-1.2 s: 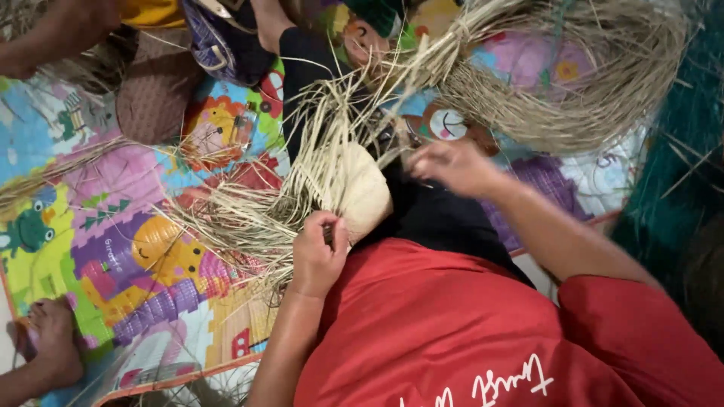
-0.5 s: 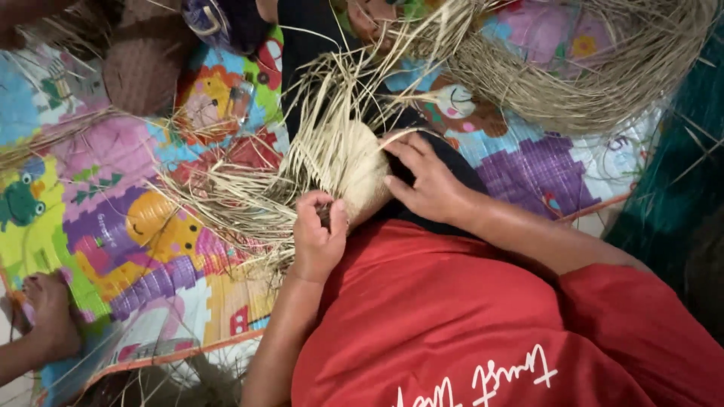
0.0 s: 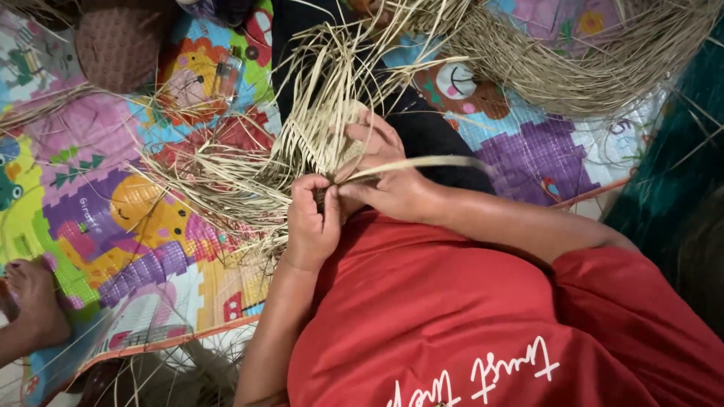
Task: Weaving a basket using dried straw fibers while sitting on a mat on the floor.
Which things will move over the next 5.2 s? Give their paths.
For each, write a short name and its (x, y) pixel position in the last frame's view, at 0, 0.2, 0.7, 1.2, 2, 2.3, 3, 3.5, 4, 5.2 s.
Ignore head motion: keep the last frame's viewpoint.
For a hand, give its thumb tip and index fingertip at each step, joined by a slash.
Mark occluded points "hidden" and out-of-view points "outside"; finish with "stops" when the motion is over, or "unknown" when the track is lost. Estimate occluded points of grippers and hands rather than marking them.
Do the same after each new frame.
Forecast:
left hand: (336, 192)/(329, 184) (326, 194)/(326, 183) (327, 198)/(325, 184) (325, 194)/(327, 180) (345, 192)/(346, 186) (339, 196)/(340, 187) (339, 197)/(339, 192) (336, 194)/(335, 194) (338, 190)/(332, 195) (298, 179)/(299, 183)
right hand: (339, 193)/(336, 180) (342, 183)/(344, 178) (343, 183)/(335, 173) (343, 176)/(346, 171) (395, 180)/(389, 170) (360, 187)/(357, 184) (356, 158)/(351, 157) (316, 148)/(307, 149) (324, 180)/(315, 173) (342, 170)/(353, 170)

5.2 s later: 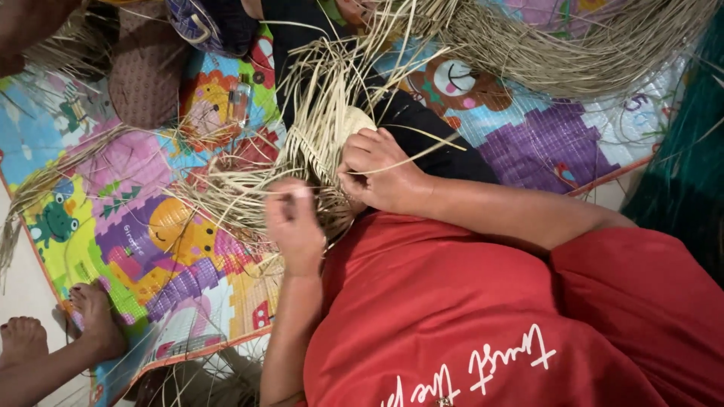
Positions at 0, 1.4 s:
left hand: (299, 184)/(300, 188) (327, 190)/(315, 175)
right hand: (338, 172)/(348, 171) (352, 164)/(342, 163)

